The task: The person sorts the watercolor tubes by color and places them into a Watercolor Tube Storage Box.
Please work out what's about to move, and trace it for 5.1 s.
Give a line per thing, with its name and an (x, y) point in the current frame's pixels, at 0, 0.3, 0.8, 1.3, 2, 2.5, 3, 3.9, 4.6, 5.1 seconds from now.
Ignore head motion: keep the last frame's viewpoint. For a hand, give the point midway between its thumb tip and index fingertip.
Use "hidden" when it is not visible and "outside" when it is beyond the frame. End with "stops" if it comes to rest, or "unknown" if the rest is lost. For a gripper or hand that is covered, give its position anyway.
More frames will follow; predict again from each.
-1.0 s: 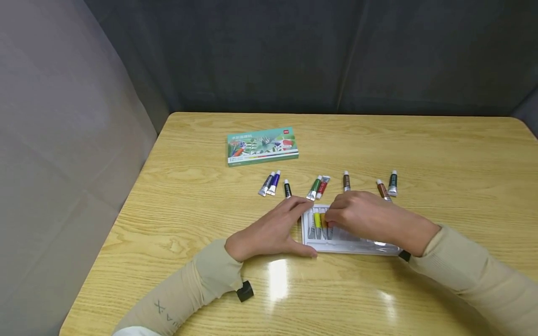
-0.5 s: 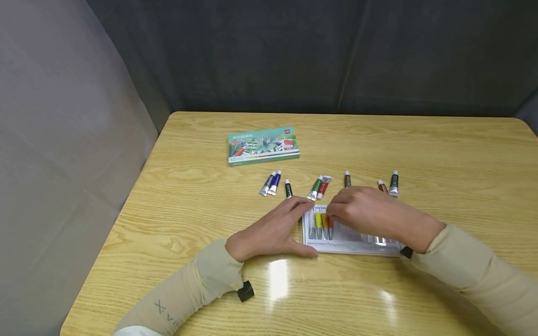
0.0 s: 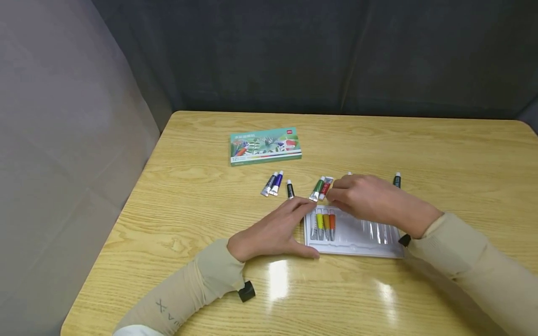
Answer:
red paint tube: (325, 189) (325, 189) (322, 194) (321, 192) (323, 192) (323, 193) (325, 194) (333, 193) (337, 202) (339, 206)
right hand: (338, 203) (335, 197) (330, 196) (328, 195) (328, 195) (329, 196) (330, 197) (333, 195) (337, 202) (340, 205)

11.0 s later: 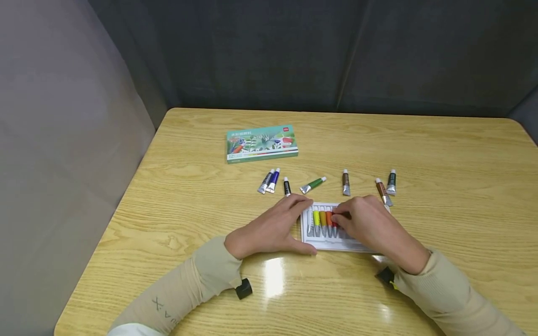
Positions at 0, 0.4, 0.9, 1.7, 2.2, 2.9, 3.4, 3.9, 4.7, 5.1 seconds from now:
right hand: (339, 215) (338, 215) (338, 213) (333, 195) (317, 190) (303, 182) (288, 183) (282, 184) stops

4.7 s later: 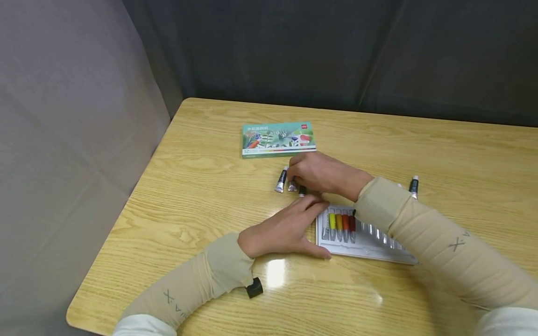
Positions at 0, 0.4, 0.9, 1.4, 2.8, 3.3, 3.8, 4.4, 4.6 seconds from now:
bright blue paint tube: (293, 183) (291, 183) (291, 184) (292, 186) (306, 183) (316, 183) (326, 185) (332, 188) (334, 188)
right hand: (299, 181) (298, 182) (299, 184) (298, 186) (313, 184) (323, 187) (331, 187) (340, 189) (343, 191)

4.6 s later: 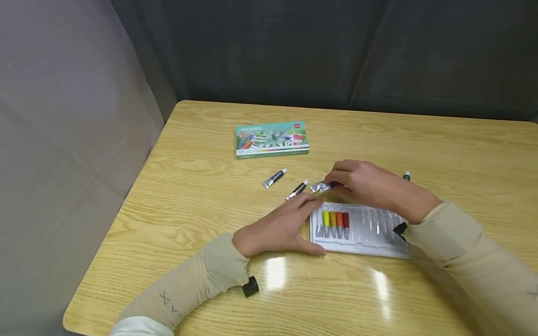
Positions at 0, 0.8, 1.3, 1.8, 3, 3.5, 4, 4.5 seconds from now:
bright blue paint tube: (326, 186) (349, 195) (357, 206) (358, 218) (356, 219) stops
right hand: (335, 188) (350, 199) (359, 211) (363, 220) (358, 222) stops

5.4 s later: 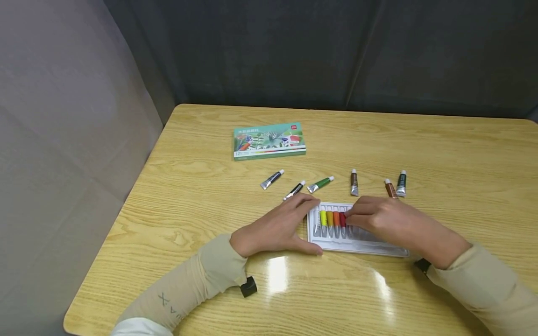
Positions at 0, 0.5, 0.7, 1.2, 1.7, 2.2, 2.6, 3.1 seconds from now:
right hand: (358, 221) (359, 222) (360, 221) (359, 220) (356, 218) (354, 215) (338, 198) (314, 191)

